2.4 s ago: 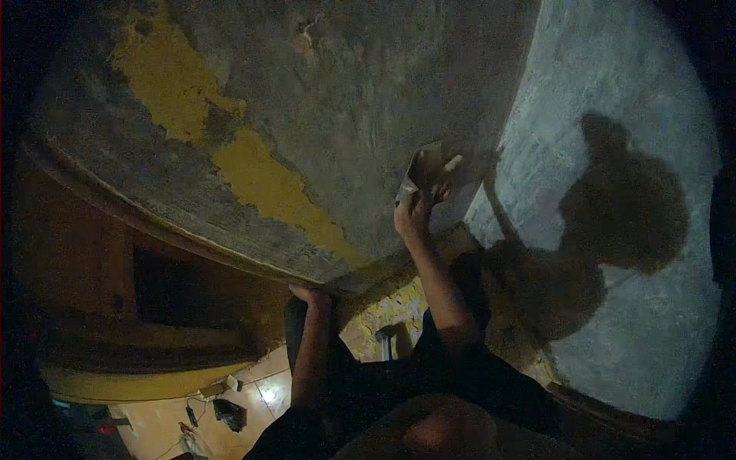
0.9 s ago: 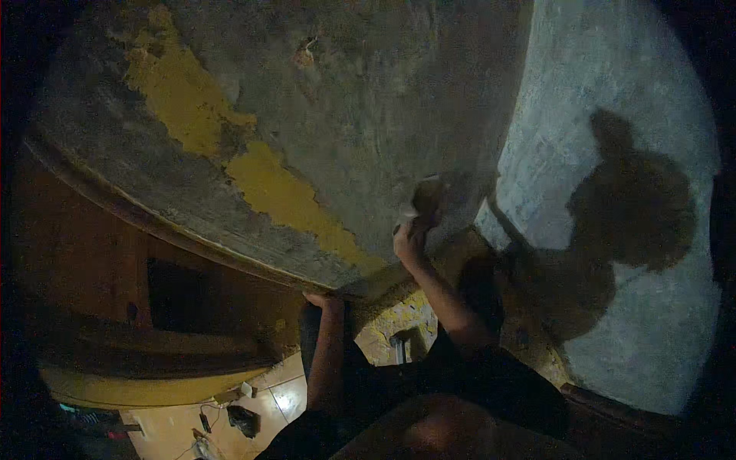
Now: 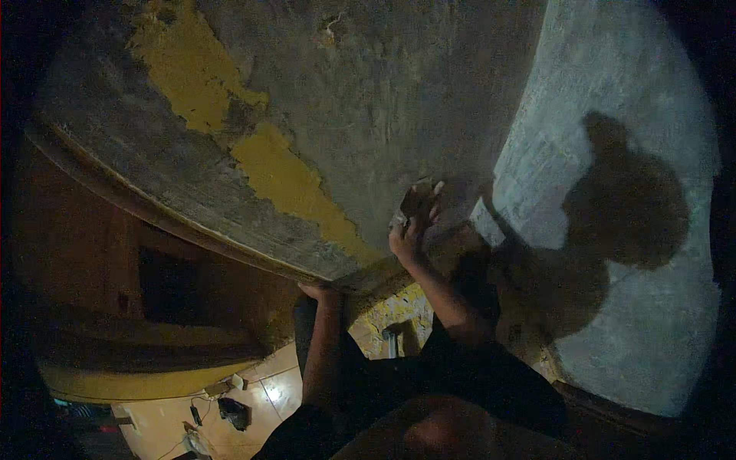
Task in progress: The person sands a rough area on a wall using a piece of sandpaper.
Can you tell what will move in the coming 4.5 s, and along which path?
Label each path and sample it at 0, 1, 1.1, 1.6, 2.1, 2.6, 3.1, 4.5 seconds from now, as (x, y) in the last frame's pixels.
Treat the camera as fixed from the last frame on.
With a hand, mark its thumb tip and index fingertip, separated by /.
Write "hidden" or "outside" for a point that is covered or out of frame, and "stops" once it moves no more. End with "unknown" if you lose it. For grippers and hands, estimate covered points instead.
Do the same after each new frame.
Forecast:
folded piece of sandpaper: (416, 202) (445, 194) (439, 198) (408, 228) (435, 223) (408, 215) (444, 210) (406, 216)
left hand: (313, 281)/(309, 263) (308, 261)/(308, 262) (302, 264)/(307, 262) (298, 269)/(308, 258) (331, 263)/(341, 253) (303, 270)/(318, 259) (296, 267)/(305, 257) (303, 267)/(310, 262)
right hand: (404, 208)/(421, 186) (448, 192)/(463, 188) (440, 200)/(456, 193) (395, 236)/(409, 223) (412, 234)/(432, 222) (387, 227)/(395, 223) (376, 224)/(397, 213) (389, 220)/(405, 208)

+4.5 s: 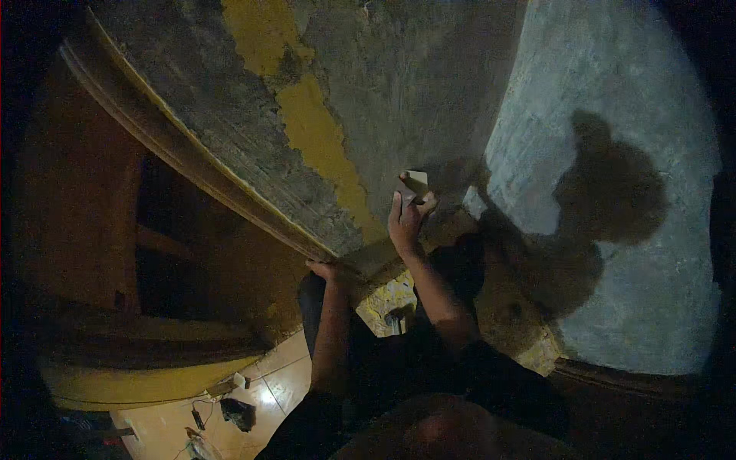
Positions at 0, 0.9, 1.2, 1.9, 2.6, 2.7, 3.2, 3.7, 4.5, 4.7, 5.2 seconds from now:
folded piece of sandpaper: (413, 190) (439, 190) (423, 192) (423, 188) (405, 198) (455, 184) (430, 198) (414, 213) (435, 227) (411, 239) (404, 235)
left hand: (309, 251)/(316, 246) (320, 258)/(327, 250) (327, 252)/(330, 246) (320, 257)/(328, 248) (305, 254)/(312, 251) (324, 248)/(328, 247) (317, 253)/(327, 244) (313, 259)/(323, 248) (322, 247)/(335, 236) (306, 254)/(318, 244) (310, 255)/(321, 245)
right hand: (398, 192)/(411, 183) (410, 194)/(422, 191) (410, 200)/(419, 196) (409, 195)/(413, 203) (393, 201)/(400, 202) (413, 196)/(416, 204) (408, 202)/(414, 204) (403, 208)/(409, 208) (458, 226)/(464, 210) (406, 223)/(423, 219) (407, 216)/(416, 218)

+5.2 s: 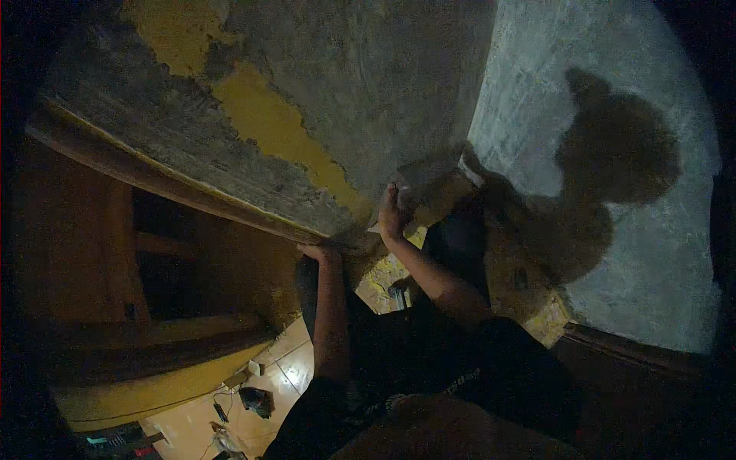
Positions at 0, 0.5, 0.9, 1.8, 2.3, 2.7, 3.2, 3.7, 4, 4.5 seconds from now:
folded piece of sandpaper: (391, 207) (390, 198) (394, 197) (423, 203) (402, 213) (385, 206) (381, 220) (379, 218) (408, 179) (360, 204)
left hand: (297, 238)/(308, 226) (298, 243)/(307, 230) (300, 238)/(309, 224) (312, 230)/(324, 215) (297, 237)/(310, 222) (298, 229)/(301, 224) (296, 240)/(302, 233) (292, 248)/(298, 235) (302, 233)/(311, 219) (300, 234)/(310, 217)
right hand: (391, 186)/(402, 187) (378, 187)/(396, 183) (386, 185)/(400, 179) (419, 187)/(424, 187) (411, 183)/(415, 177) (395, 180)/(398, 176) (383, 197)/(393, 196) (386, 188)/(390, 200) (386, 190)/(393, 184) (354, 216)/(364, 210)

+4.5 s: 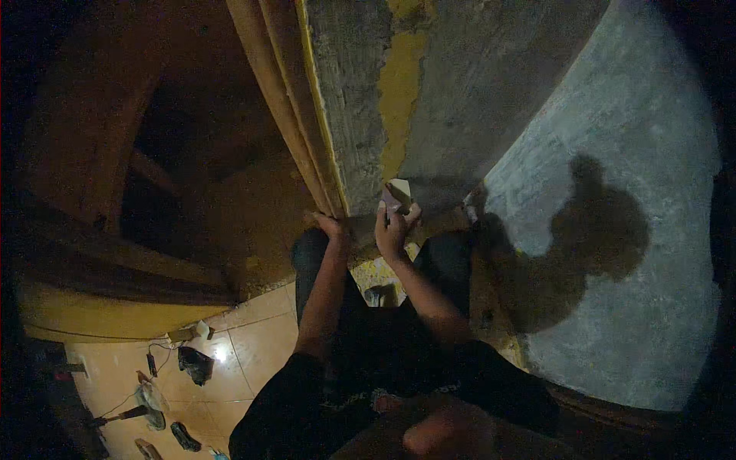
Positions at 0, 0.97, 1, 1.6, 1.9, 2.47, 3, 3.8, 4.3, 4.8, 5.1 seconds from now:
folded piece of sandpaper: (397, 197) (399, 199) (394, 194) (399, 198) (413, 190) (420, 190) (417, 185) (411, 181) (417, 173) (431, 177) (423, 160)
right hand: (389, 205)/(397, 204) (384, 205)/(389, 198) (380, 203)/(386, 196) (384, 199)/(387, 194) (391, 199)/(397, 191) (399, 195)/(403, 195) (392, 193)/(396, 186) (388, 187)/(393, 181) (402, 181)/(406, 176) (399, 181)/(403, 177) (397, 168)/(403, 163)

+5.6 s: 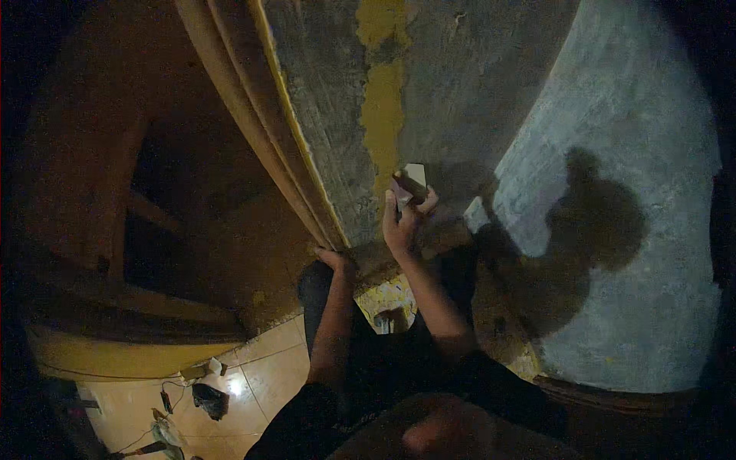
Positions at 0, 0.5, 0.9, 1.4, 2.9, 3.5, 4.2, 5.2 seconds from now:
folded piece of sandpaper: (409, 185) (426, 232) (456, 239) (422, 230) (409, 230) (407, 231) (408, 254) (410, 228)
left hand: (323, 240)/(333, 234) (314, 244)/(329, 232) (331, 233)/(343, 225) (394, 249)/(390, 242) (384, 244)/(377, 252) (388, 245)/(379, 251) (396, 267)/(394, 253) (346, 234)/(361, 233)
right hand: (400, 196)/(406, 187) (411, 232)/(414, 230) (438, 232)/(441, 223) (419, 223)/(427, 215) (399, 222)/(413, 221) (400, 224)/(414, 222) (402, 239)/(403, 242) (401, 239)/(418, 221)

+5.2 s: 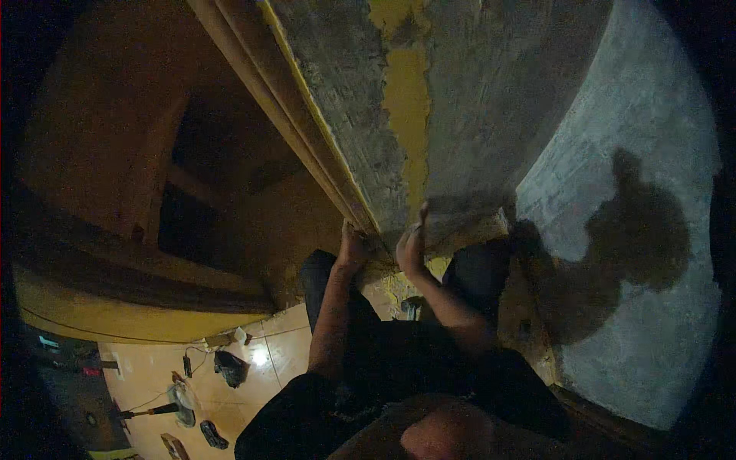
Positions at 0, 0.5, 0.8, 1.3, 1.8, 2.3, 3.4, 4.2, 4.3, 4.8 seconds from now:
folded piece of sandpaper: (421, 219) (437, 217) (439, 228) (418, 200) (437, 263) (415, 122) (510, 107) (534, 58) (514, 54) (514, 56)
left hand: (356, 223)/(372, 222) (334, 226)/(360, 223) (336, 225)/(360, 225) (328, 233)/(348, 230) (334, 228)/(351, 223) (322, 141)/(262, 119) (290, 147)/(261, 149) (270, 181)/(245, 172) (271, 177)/(246, 168) (264, 181)/(243, 167)
right hand: (412, 229)/(430, 211) (403, 234)/(414, 224) (415, 252)/(421, 235) (387, 210)/(401, 189) (413, 252)/(424, 238) (396, 118)/(431, 89) (483, 96)/(506, 97) (497, 55)/(533, 42) (476, 58)/(516, 36) (477, 62)/(515, 38)

